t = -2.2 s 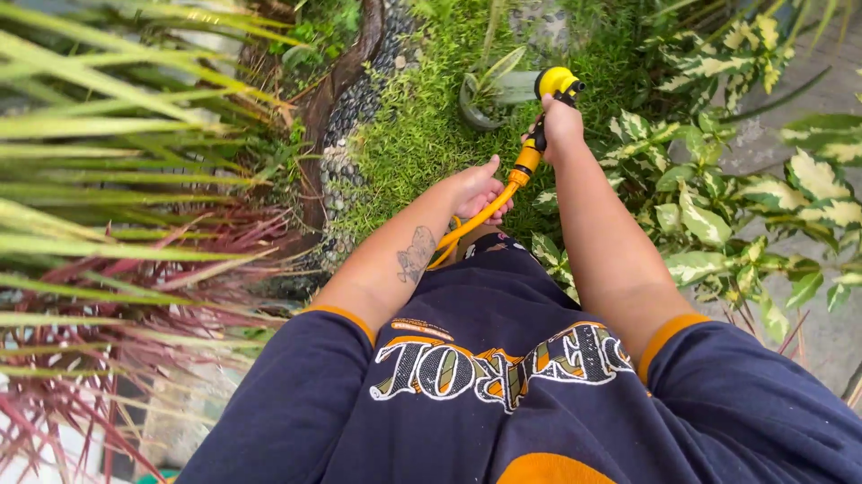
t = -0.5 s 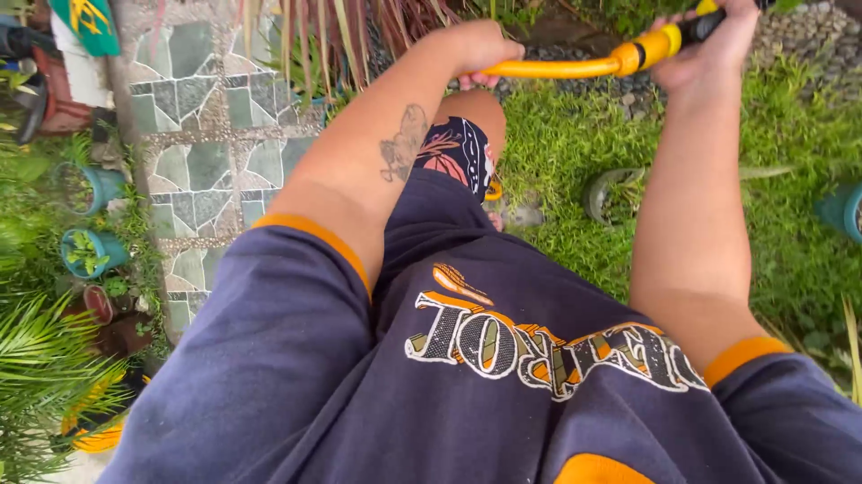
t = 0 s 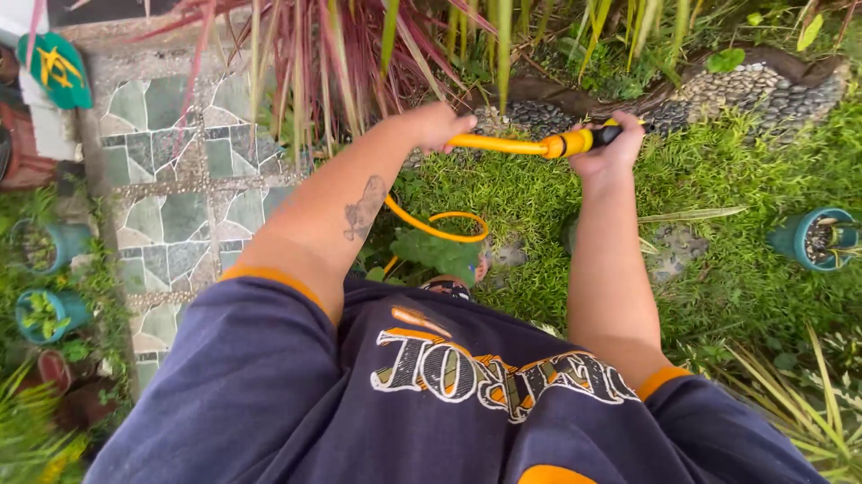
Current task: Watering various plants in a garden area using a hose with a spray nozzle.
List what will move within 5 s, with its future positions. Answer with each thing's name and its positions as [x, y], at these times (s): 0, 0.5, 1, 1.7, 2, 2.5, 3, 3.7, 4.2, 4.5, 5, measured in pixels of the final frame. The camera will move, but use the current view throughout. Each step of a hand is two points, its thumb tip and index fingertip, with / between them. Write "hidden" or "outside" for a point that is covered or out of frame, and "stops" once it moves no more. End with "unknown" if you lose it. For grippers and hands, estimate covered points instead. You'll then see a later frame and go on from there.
yellow and black spray nozzle: [595, 136] [520, 155] [431, 242] [353, 369] [317, 455] [279, 443] outside outside outside outside outside
orange garden hose: [465, 140] [360, 141] [306, 187] [198, 326] [170, 394] [184, 408] [254, 341] [240, 379] [205, 457] outside outside
left hand: [477, 120]/[445, 149] [360, 164]/[356, 151] [300, 207]/[294, 194] [192, 351]/[178, 328] [218, 431]/[190, 412] [239, 418]/[227, 426] [249, 348]/[263, 347] [258, 361]/[268, 355] [214, 454]/[215, 441] outside/[181, 481] outside
right hand: [617, 110]/[606, 121] [546, 135]/[535, 143] [468, 252]/[448, 248] [363, 361]/[354, 361] [327, 446]/[317, 447] [285, 431]/[283, 433] outside outside outside outside outside

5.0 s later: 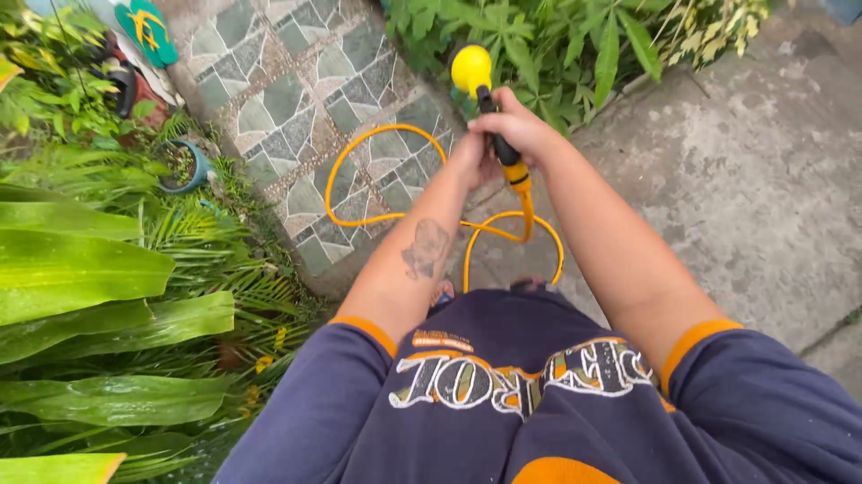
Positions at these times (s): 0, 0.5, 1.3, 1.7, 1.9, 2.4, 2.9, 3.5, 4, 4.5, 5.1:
yellow and black spray nozzle: [490, 114] [593, 96] [488, 4] outside outside outside outside outside outside outside [476, 37]
orange garden hose: [474, 226] [491, 236] [458, 188] [440, 166] [441, 166] [442, 164] [435, 143] [439, 143] [444, 139] [442, 143] [474, 164]
left hand: [485, 113]/[511, 133] [557, 173]/[582, 204] [479, 108]/[481, 128] [453, 93]/[455, 110] [454, 92]/[455, 110] [458, 89]/[459, 109] [431, 63]/[440, 83] [438, 61]/[445, 78] [438, 57]/[447, 74] [447, 62]/[453, 82] [488, 112]/[489, 126]
right hand: [474, 116]/[483, 108] [579, 82]/[579, 103] outside/[481, 8] outside outside outside outside outside outside outside [464, 17]/[468, 28]

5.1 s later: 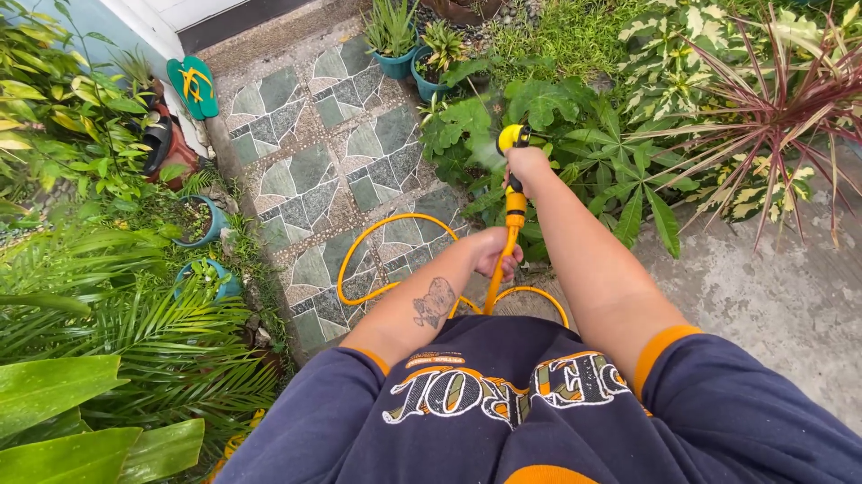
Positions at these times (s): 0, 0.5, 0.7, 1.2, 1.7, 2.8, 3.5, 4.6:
yellow and black spray nozzle: [515, 167] [521, 159] [520, 167] [509, 149] [521, 149] [544, 162] [556, 190] [607, 239]
orange garden hose: [493, 289] [482, 296] [492, 303] [478, 298] [480, 298] [488, 306] [488, 310] [544, 372]
left hand: [516, 239]/[515, 255] [510, 234]/[510, 257] [516, 239]/[519, 262] [500, 224]/[503, 247] [507, 226]/[510, 249] [513, 238]/[516, 254] [519, 257]/[521, 272] [587, 310]/[588, 335]
right hand: [506, 147]/[508, 158] [513, 144]/[514, 160] [510, 150]/[512, 165] [501, 133]/[503, 150] [512, 136]/[513, 152] [536, 151]/[535, 167] [555, 172]/[551, 185] [596, 225]/[597, 240]

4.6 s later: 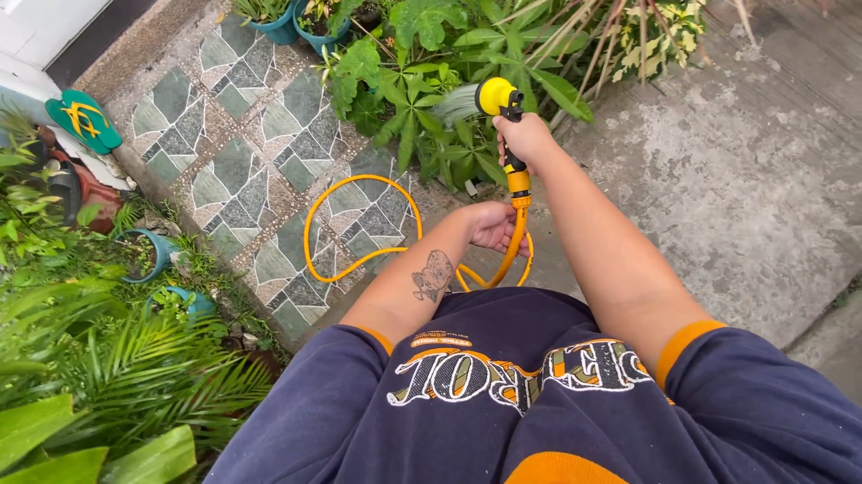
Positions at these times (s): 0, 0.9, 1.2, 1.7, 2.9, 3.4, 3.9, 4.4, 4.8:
yellow and black spray nozzle: [508, 132] [582, 173] [564, 176] [544, 195] [649, 140] [617, 138] [651, 130] [664, 110] [644, 91]
orange garden hose: [496, 280] [559, 316] [546, 318] [549, 315] [567, 254] [525, 253] [521, 238] [535, 221] [532, 228]
left hand: [519, 209]/[526, 232] [588, 242]/[598, 259] [563, 241]/[575, 255] [564, 242]/[578, 260] [599, 194]/[604, 214] [565, 199]/[570, 213] [588, 179]/[591, 193] [603, 172]/[609, 187] [589, 171]/[600, 185]
right hand: [493, 121]/[500, 136] [566, 164]/[574, 178] [547, 170]/[556, 185] [529, 191]/[540, 205] [652, 118]/[646, 133] [622, 116]/[617, 132] [664, 106]/[653, 121] [673, 89]/[665, 104] [646, 64]/[642, 83]

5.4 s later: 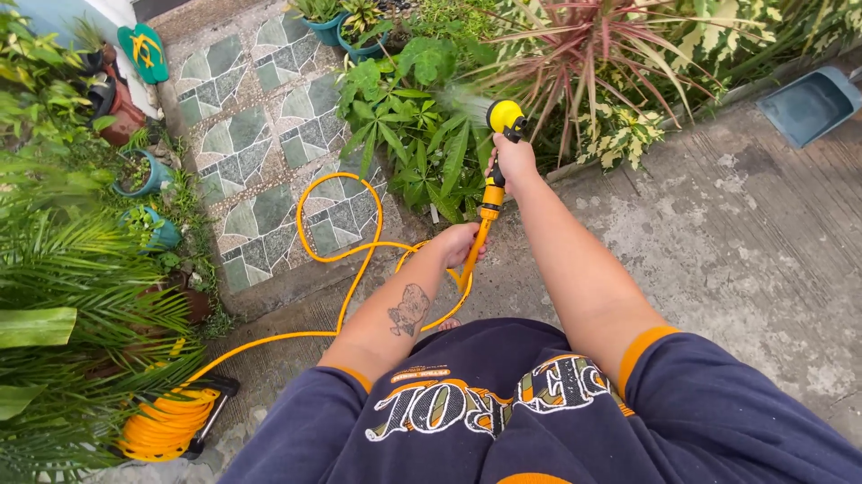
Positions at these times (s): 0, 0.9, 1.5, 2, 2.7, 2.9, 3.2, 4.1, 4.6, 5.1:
yellow and black spray nozzle: [501, 151] [403, 145] [442, 111] [454, 137] [464, 169] [477, 182] [518, 185] [547, 209] [583, 184] [615, 184]
orange garden hose: [411, 250] [375, 254] [376, 254] [389, 248] [396, 258] [396, 255] [399, 259] [426, 260] [421, 261] [434, 249]
left hand: [480, 226]/[487, 238] [429, 225]/[439, 234] [442, 201]/[451, 210] [467, 216]/[474, 229] [473, 244]/[480, 256] [474, 251]/[480, 266] [477, 240]/[481, 254] [515, 268]/[514, 284] [515, 235]/[516, 249] [534, 230]/[535, 243]
right hand: [495, 133]/[495, 146] [388, 141]/[395, 153] [430, 103]/[433, 117] [440, 126]/[446, 139] [453, 160]/[457, 171] [468, 170]/[471, 180] [520, 169]/[519, 178] [548, 193]/[545, 204] [589, 169]/[579, 184] [623, 167]/[611, 179]

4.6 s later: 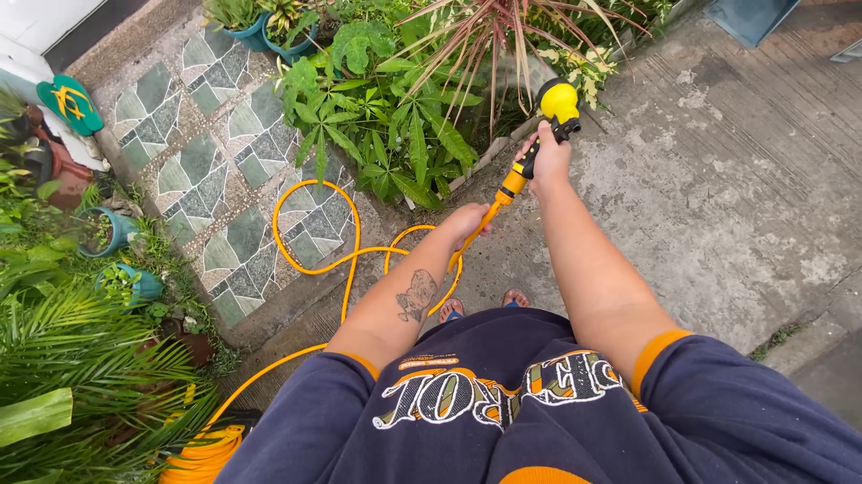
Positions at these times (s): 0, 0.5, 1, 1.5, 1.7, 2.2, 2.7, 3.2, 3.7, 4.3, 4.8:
yellow and black spray nozzle: [541, 137] [572, 129] [524, 128] [529, 63] [520, 87] [479, 95] [447, 25] [452, 55] [400, 94] [369, 150] [434, 76]
orange garden hose: [401, 251] [411, 237] [388, 256] [395, 223] [370, 241] [429, 258] [418, 243] [431, 263] [422, 260] [364, 257] [426, 279]
left hand: [488, 203]/[492, 217] [504, 195]/[508, 206] [490, 203]/[497, 221] [508, 165]/[516, 184] [506, 178]/[513, 198] [481, 184]/[489, 201] [461, 143]/[469, 160] [478, 156]/[485, 173] [458, 178]/[468, 189] [436, 209]/[446, 216] [450, 173]/[459, 184]
right hand: [543, 120]/[537, 137] [576, 110]/[567, 126] [516, 111]/[514, 126] [516, 51]/[515, 73] [506, 72]/[508, 93] [467, 84]/[469, 102] [427, 12]/[435, 37] [433, 41]/[439, 60] [383, 92]/[395, 106] [352, 146]/[366, 156] [419, 75]/[425, 94]

